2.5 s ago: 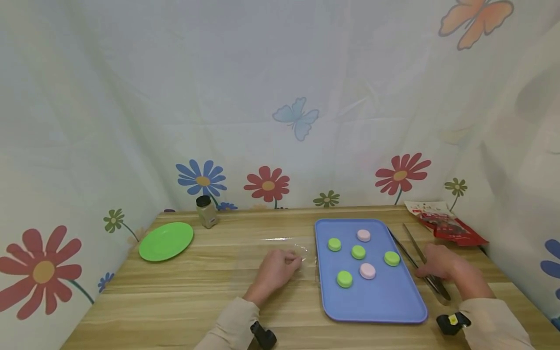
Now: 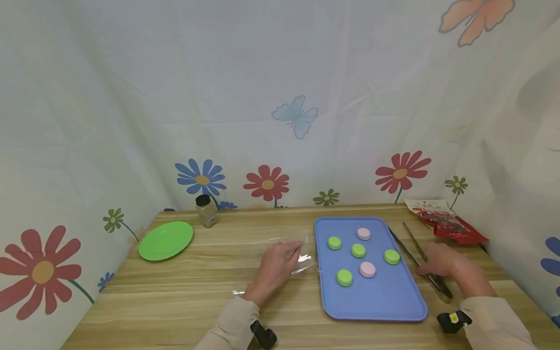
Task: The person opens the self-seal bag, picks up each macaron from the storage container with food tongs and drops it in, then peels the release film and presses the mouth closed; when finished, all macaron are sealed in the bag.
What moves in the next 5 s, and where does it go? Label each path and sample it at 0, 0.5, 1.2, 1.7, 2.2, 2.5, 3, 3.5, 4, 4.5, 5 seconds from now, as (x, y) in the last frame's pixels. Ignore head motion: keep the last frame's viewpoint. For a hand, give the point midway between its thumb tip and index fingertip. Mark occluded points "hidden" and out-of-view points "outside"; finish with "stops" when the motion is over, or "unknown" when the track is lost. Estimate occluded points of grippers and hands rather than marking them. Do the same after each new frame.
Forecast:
metal food tongs: (419, 260) (419, 260) (423, 236) (408, 240) (407, 241) (405, 237) (366, 247) (350, 252) (328, 252) (317, 251) (316, 250)
pink macaron: (363, 233) (363, 233) (363, 233) (363, 233) (363, 233) (360, 228) (320, 245) (304, 254) hidden hidden hidden
right hand: (413, 264) (413, 264) (425, 246) (417, 246) (416, 246) (413, 242) (379, 249) (357, 249) (336, 251) (325, 251) (324, 250)

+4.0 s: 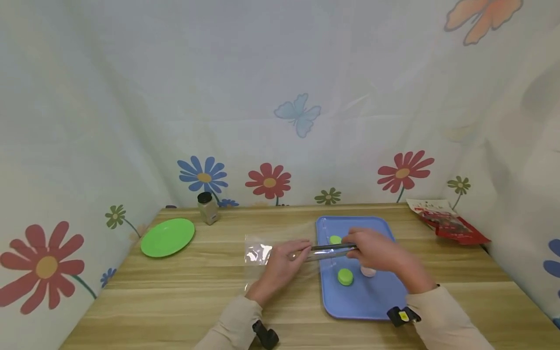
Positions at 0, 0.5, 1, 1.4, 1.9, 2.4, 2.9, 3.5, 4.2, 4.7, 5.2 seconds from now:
metal food tongs: (329, 251) (318, 249) (317, 249) (314, 249) (325, 247) (319, 249) (319, 255) (326, 250) (340, 237) (393, 237) (379, 242)
pink macaron: hidden hidden hidden (266, 255) hidden hidden hidden hidden (284, 251) stops
left hand: (306, 244) (306, 243) (304, 242) (304, 241) (297, 238) (302, 241) (305, 243) (298, 237) stops
right hand: (338, 250) (326, 250) (325, 249) (322, 249) (333, 246) (327, 249) (324, 253) (331, 249) (346, 237) (400, 241) (387, 242)

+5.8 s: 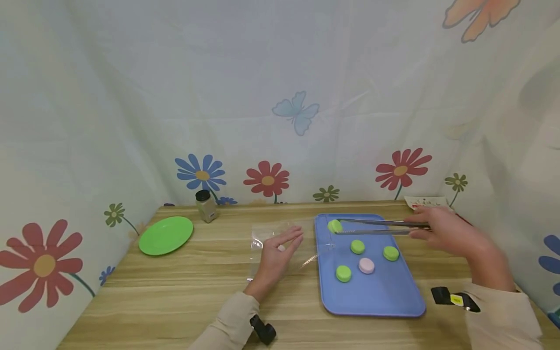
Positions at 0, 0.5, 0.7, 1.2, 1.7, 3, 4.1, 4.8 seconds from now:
metal food tongs: (382, 227) (336, 234) (328, 234) (317, 234) (317, 234) (311, 235) (328, 239) (314, 245)
pink macaron: (281, 248) (281, 248) (281, 248) (281, 248) (281, 248) hidden hidden (265, 247)
green macaron: (334, 227) (308, 230) (299, 232) (276, 235) (274, 236) stops
right hand: (394, 230) (346, 234) (335, 234) (323, 235) (323, 235) (316, 236) (332, 239) (316, 245)

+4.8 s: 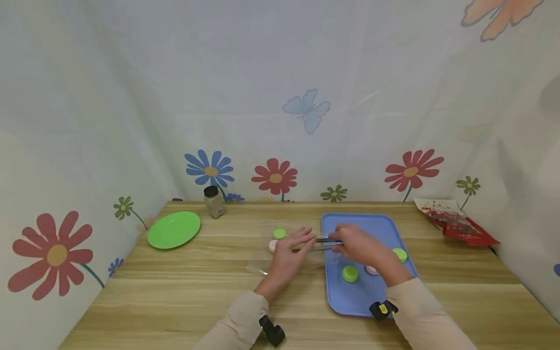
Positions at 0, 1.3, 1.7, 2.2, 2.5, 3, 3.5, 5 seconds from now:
metal food tongs: (322, 244) (412, 250) (410, 243) (365, 239) (357, 244) (368, 240) (381, 233) (325, 247)
green macaron: (364, 249) (364, 249) (363, 240) (319, 239) (313, 245) (322, 239) (334, 230) hidden
right hand: (324, 244) (424, 250) (419, 247) (375, 241) (365, 243) (377, 240) (392, 236) (325, 246)

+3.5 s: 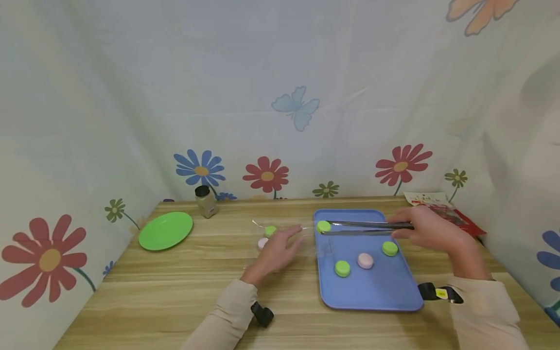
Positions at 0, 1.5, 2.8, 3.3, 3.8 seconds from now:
metal food tongs: (370, 228) (316, 244) (422, 241) (437, 250) (411, 240)
green macaron: (389, 248) (389, 248) (389, 248) (389, 248) (359, 238)
right hand: (381, 231) (316, 243) (432, 246) (452, 249) (421, 243)

